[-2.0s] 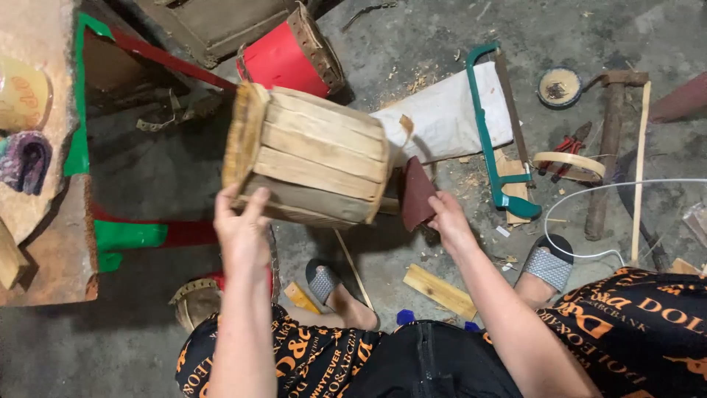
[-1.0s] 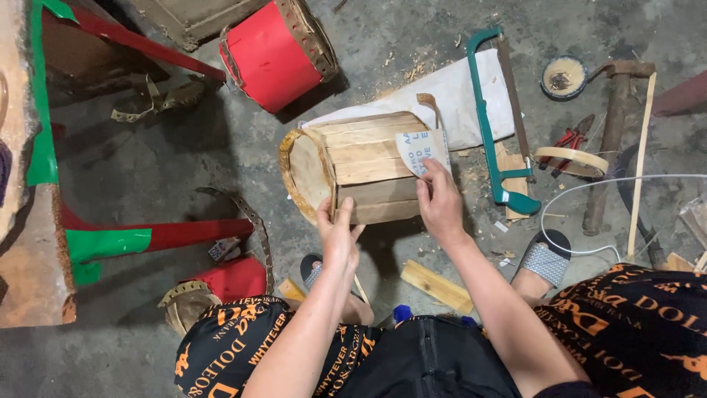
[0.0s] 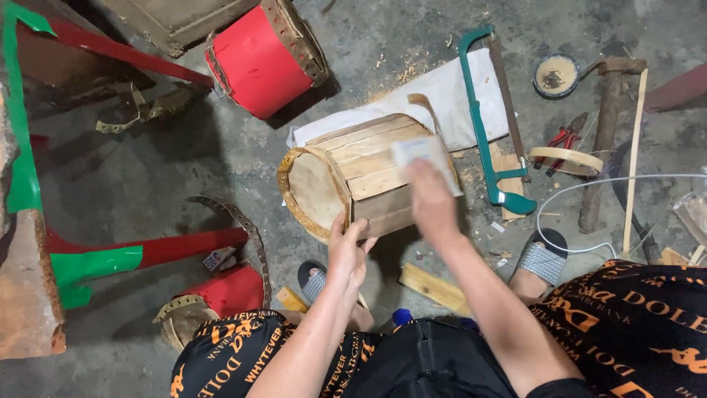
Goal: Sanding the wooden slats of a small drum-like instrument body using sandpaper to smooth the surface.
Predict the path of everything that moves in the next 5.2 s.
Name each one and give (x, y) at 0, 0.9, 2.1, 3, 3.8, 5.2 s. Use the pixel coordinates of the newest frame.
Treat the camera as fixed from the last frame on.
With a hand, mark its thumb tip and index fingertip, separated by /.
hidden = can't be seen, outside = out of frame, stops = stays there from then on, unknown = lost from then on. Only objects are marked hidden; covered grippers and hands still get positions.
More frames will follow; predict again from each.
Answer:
sandpaper sheet: (425, 164) (383, 195) (418, 176) (410, 170) (406, 181) (404, 177)
left hand: (367, 219)/(345, 209) (350, 208)/(342, 207) (376, 228)/(356, 213) (379, 242)/(358, 221) (370, 246)/(345, 233) (367, 246)/(354, 229)
right hand: (417, 182)/(408, 164) (378, 222)/(362, 206) (409, 196)/(397, 177) (402, 195)/(393, 175) (393, 207)/(385, 187) (402, 202)/(387, 185)

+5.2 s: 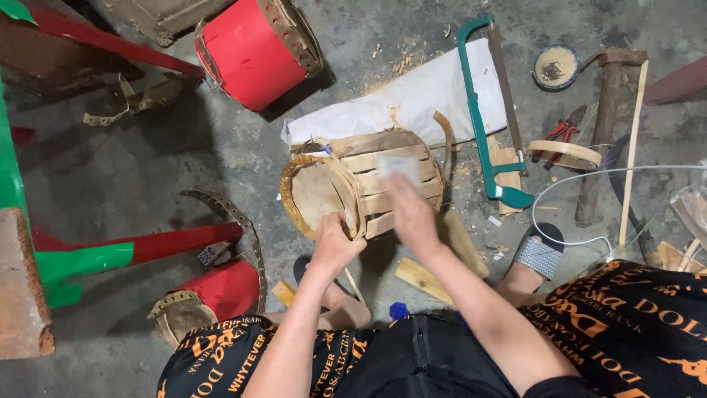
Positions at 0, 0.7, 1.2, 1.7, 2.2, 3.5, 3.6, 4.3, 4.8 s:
sandpaper sheet: (399, 172) (384, 177) (431, 163) (397, 167) (431, 164) (379, 184) (413, 157) (397, 173) (410, 167)
left hand: (361, 244)/(348, 226) (358, 257)/(348, 230) (357, 259)/(349, 231) (357, 260)/(350, 232) (363, 252)/(353, 233) (353, 231)/(346, 224) (352, 229)/(345, 221) (357, 221)/(350, 215) (353, 215)/(347, 207)
right hand: (397, 198)/(381, 181) (385, 199)/(369, 186) (428, 176)/(420, 158) (398, 190)/(383, 174) (423, 181)/(415, 167) (378, 210)/(362, 192) (412, 187)/(400, 166) (396, 199)/(380, 181) (401, 195)/(391, 174)

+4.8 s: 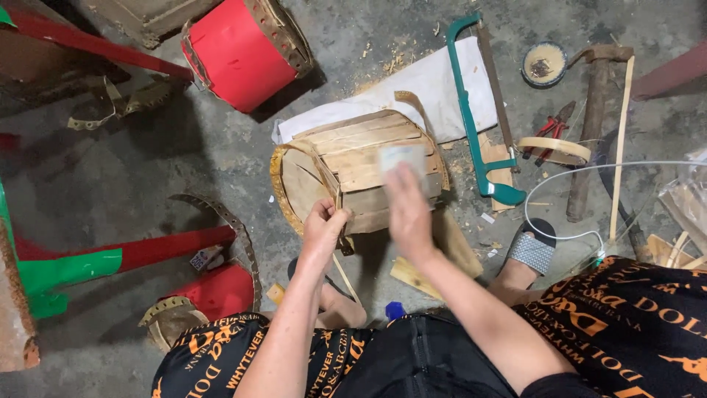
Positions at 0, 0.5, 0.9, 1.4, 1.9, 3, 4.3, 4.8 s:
wooden slatted drum body: (357, 174) (356, 165) (352, 160) (349, 162) (355, 170) (358, 186) (369, 189) (365, 189)
sandpaper sheet: (403, 166) (376, 190) (395, 180) (440, 150) (413, 165) (408, 169) (387, 188) (412, 173)
left hand: (348, 215)/(341, 207) (332, 201)/(329, 199) (329, 195)/(322, 195) (329, 200)/(322, 200) (354, 217)/(342, 208) (360, 242)/(347, 226) (338, 192)/(314, 179) (339, 191)/(325, 197)
right hand: (394, 194)/(384, 173) (375, 212)/(358, 201) (394, 202)/(377, 188) (434, 178)/(431, 155) (407, 185)/(399, 166) (403, 189)/(391, 173) (385, 216)/(372, 195) (410, 185)/(405, 165)

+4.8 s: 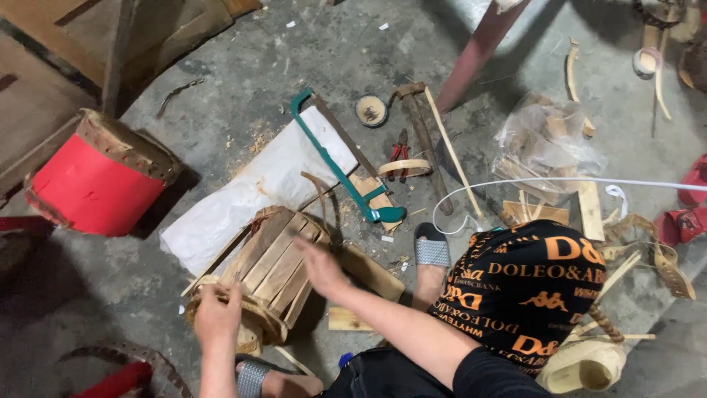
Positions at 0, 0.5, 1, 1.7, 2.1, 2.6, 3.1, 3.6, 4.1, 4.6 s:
wooden slatted drum body: (265, 271) (263, 284) (259, 289) (266, 286) (264, 289) (265, 287) (261, 284) stops
sandpaper sheet: (300, 240) (290, 260) (302, 234) (271, 270) (281, 249) (269, 265) (298, 226) (270, 264) (289, 242) (290, 230)
left hand: (239, 284)/(228, 295) (249, 297)/(241, 302) (247, 302)/(227, 287) (260, 318)/(251, 300) (261, 317)/(253, 299) (261, 317)/(252, 298) (251, 308)/(246, 292) (237, 310)/(235, 295) (237, 310)/(236, 295) (265, 305)/(258, 292)
right hand: (302, 251)/(292, 235) (293, 280)/(273, 269) (313, 247)/(302, 237) (290, 284)/(259, 285) (294, 264)/(270, 259) (280, 286)/(258, 280) (304, 244)/(295, 235) (299, 274)/(270, 271) (308, 262)/(287, 250) (311, 241)/(284, 224)

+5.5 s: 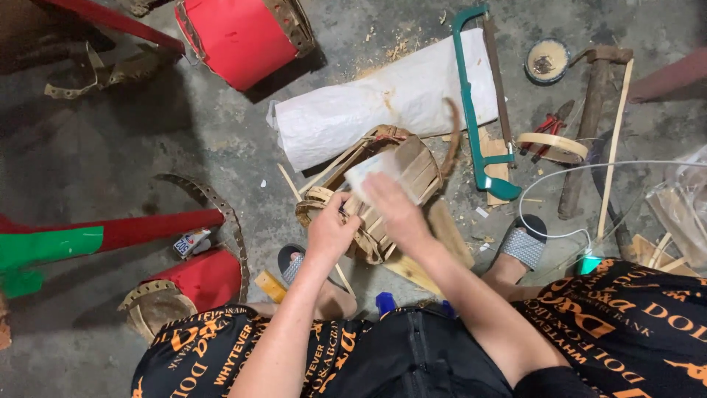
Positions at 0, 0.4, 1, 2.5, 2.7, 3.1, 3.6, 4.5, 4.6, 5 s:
wooden slatted drum body: (370, 193) (365, 192) (358, 196) (364, 175) (361, 168) (364, 164) (374, 162) stops
sandpaper sheet: (376, 179) (391, 176) (411, 160) (445, 140) (448, 136) (450, 130) (459, 127) (408, 155) (426, 150) (405, 158)
left hand: (355, 221)/(353, 203) (340, 214)/(342, 196) (340, 214)/(342, 195) (311, 180)/(304, 156) (309, 173)/(276, 158) (346, 204)/(311, 179) (350, 199)/(320, 180) (346, 198)/(336, 194) (346, 196)/(336, 192) (349, 200)/(325, 177)
right hand: (390, 199)/(368, 181) (400, 215)/(381, 176) (424, 186)/(411, 165) (428, 157)/(438, 153) (432, 151)/(442, 149) (435, 144)/(446, 140) (462, 133)/(462, 130) (410, 173)/(389, 155) (430, 184)/(404, 149) (409, 180)/(381, 161)

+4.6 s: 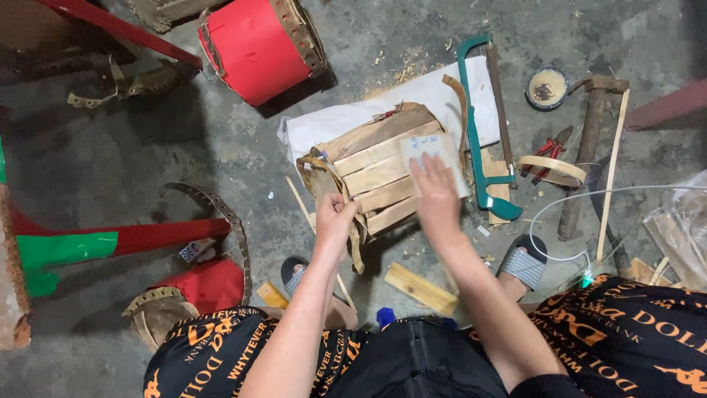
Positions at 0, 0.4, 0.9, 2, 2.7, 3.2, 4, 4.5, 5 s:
wooden slatted drum body: (381, 175) (385, 173) (383, 164) (380, 158) (376, 156) (378, 159) (384, 182) (389, 202) (403, 201)
sandpaper sheet: (432, 163) (412, 170) (466, 151) (389, 190) (397, 192) (477, 138) (426, 168) (419, 176) (394, 181)
left hand: (355, 204)/(345, 199) (357, 208)/(335, 185) (342, 192)/(325, 178) (326, 186)/(312, 174) (323, 186)/(313, 175) (335, 194)/(318, 177) (364, 222)/(339, 184) (373, 239)/(355, 199) (383, 246)/(376, 206)
right hand: (435, 195)/(412, 161) (416, 190)/(390, 171) (457, 175)/(448, 152) (373, 224)/(362, 204) (380, 217)/(369, 201) (471, 171)/(464, 145) (426, 188)/(405, 170) (418, 205)/(402, 175) (414, 214)/(387, 185)

